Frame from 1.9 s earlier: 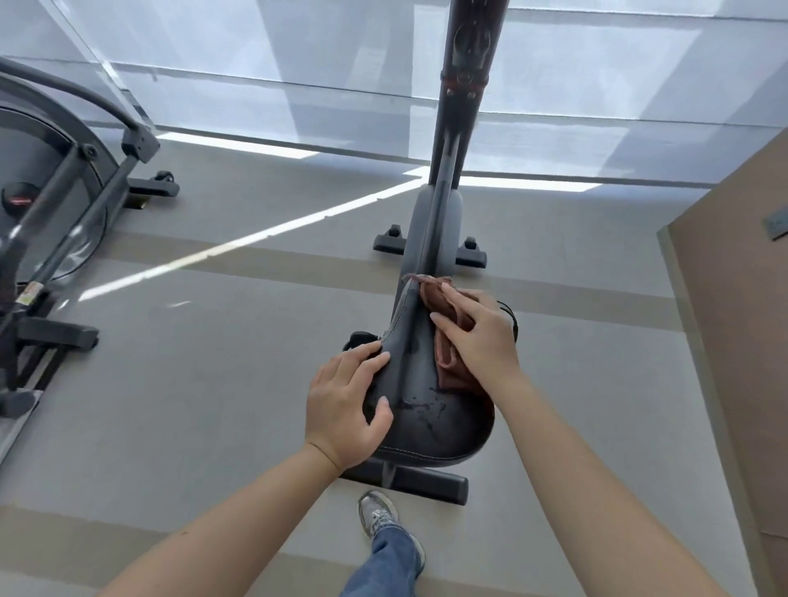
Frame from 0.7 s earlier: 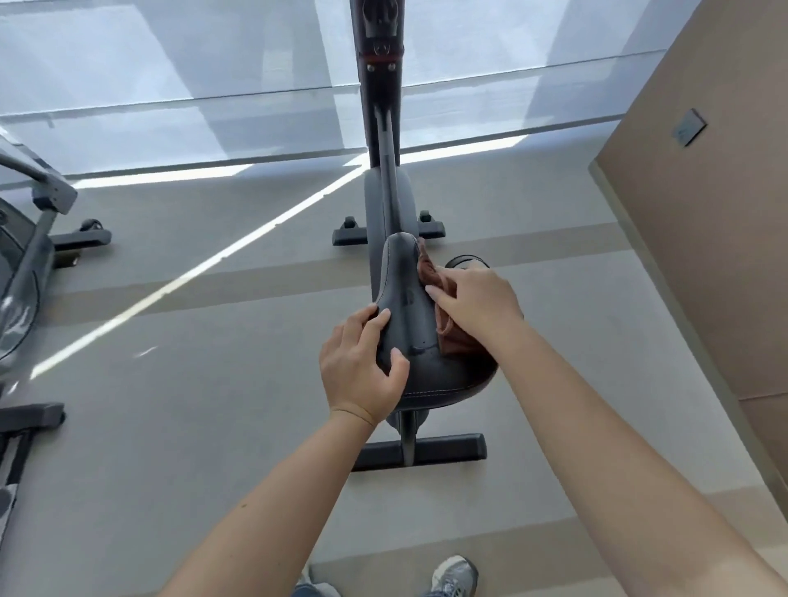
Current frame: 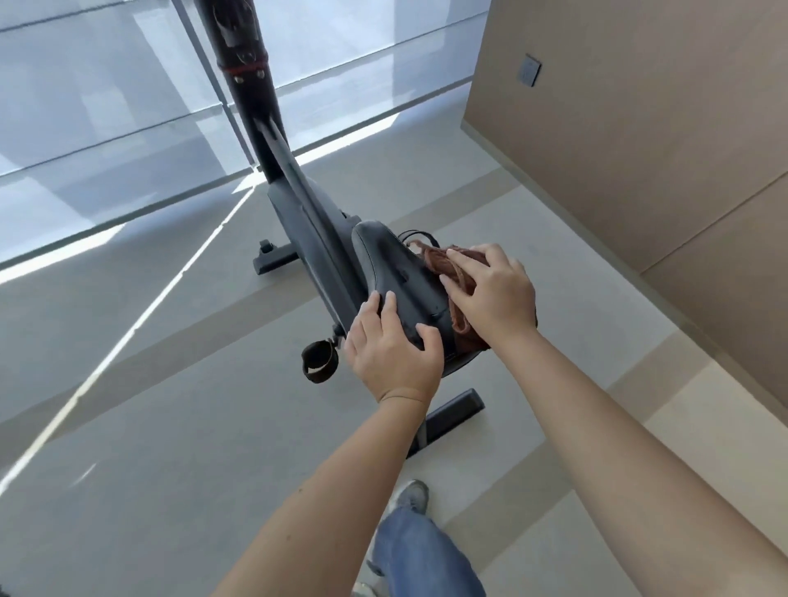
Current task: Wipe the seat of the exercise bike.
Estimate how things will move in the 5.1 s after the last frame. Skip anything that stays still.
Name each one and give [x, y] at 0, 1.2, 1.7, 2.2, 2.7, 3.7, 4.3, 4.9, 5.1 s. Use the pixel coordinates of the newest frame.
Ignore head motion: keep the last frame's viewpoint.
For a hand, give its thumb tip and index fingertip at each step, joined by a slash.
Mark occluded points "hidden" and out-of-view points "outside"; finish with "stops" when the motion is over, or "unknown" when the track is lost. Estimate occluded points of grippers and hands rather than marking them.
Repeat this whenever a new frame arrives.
brown cleaning rag: [461, 295] [442, 298] [445, 322] [419, 341] [398, 351] [439, 332] [463, 310] [460, 299] [470, 295]
left hand: [420, 324]/[395, 299] [393, 366]/[376, 293] [378, 372]/[363, 314] [345, 397]/[335, 357] [310, 409]/[298, 369] [382, 374]/[379, 289] [390, 346]/[403, 255] stops
right hand: [444, 275]/[451, 252] [402, 288]/[404, 264] [412, 324]/[414, 295] [383, 352]/[385, 321] [379, 378]/[368, 341] [419, 324]/[432, 303] [440, 268]/[467, 253] [476, 308]/[494, 283] [408, 297]/[441, 260]

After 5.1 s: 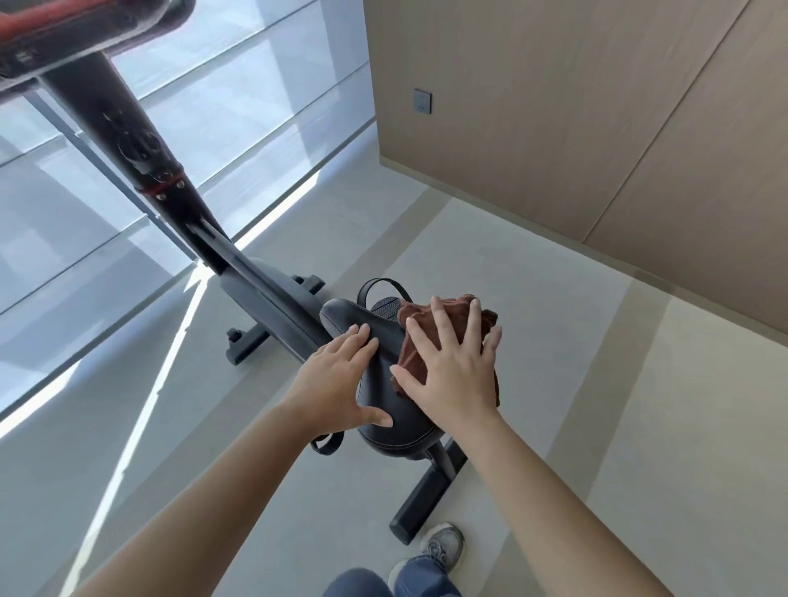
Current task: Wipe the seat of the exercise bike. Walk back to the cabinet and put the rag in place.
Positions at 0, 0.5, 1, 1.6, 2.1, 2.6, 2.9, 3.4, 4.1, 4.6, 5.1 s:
brown cleaning rag: [448, 342] [441, 346] [411, 375] [414, 388] [413, 388] [429, 361] [405, 385] [415, 397] [427, 448] outside hidden
left hand: [398, 415]/[379, 326] [395, 422]/[380, 328] [355, 398]/[370, 330] [364, 385]/[377, 323] [364, 387]/[376, 322] [365, 386]/[375, 321] [366, 385]/[377, 320] [364, 386]/[376, 323] [373, 395]/[390, 354] outside/[625, 576] unknown
right hand: [394, 364]/[411, 319] [390, 374]/[414, 330] [376, 390]/[406, 355] [365, 396]/[414, 365] [367, 389]/[417, 365] [380, 359]/[423, 331] [365, 366]/[421, 338] [387, 354]/[433, 340] [425, 411]/[453, 395] outside unknown

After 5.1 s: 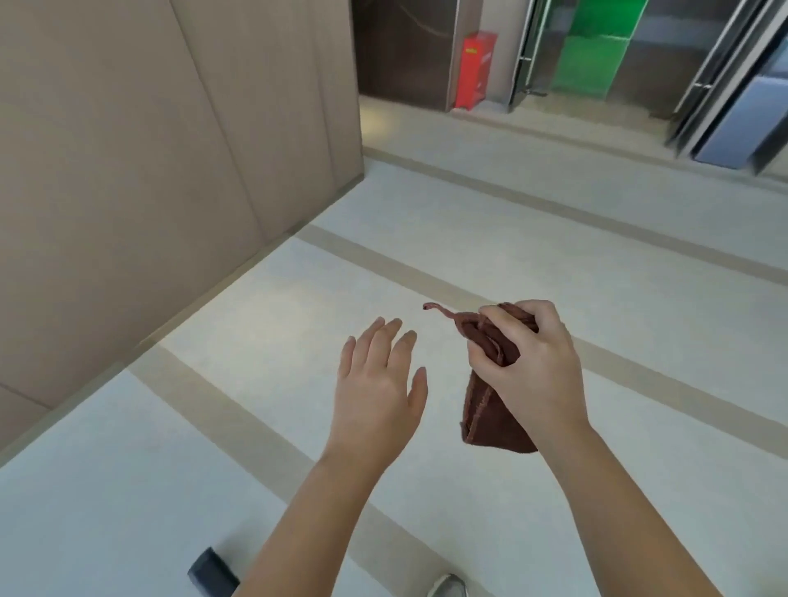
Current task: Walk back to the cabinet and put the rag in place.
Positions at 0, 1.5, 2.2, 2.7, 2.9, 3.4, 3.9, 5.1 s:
brown cleaning rag: [496, 378] [670, 106] [730, 63] [779, 46] outside outside outside outside
left hand: [412, 375]/[405, 341] [638, 101]/[644, 92] [702, 66]/[707, 59] [751, 43]/[758, 36] outside outside outside outside
right hand: [474, 345]/[479, 312] [669, 93]/[682, 80] [728, 54]/[741, 45] [781, 39]/outside outside outside outside outside

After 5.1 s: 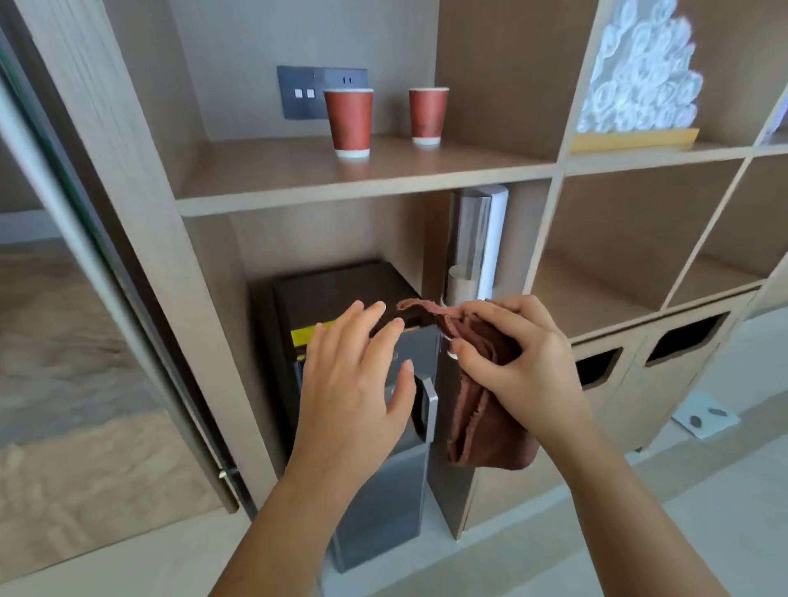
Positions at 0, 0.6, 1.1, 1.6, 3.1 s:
brown cleaning rag: [490, 386] [449, 212] [466, 125] [428, 176] [478, 141]
left hand: [402, 361]/[394, 324] [383, 202]/[379, 164] [402, 141]/[392, 107] [401, 140]/[377, 115] [443, 155]/[426, 138]
right hand: [457, 342]/[460, 301] [425, 173]/[426, 138] [434, 82]/[436, 49] [382, 150]/[392, 127] [470, 144]/[465, 137]

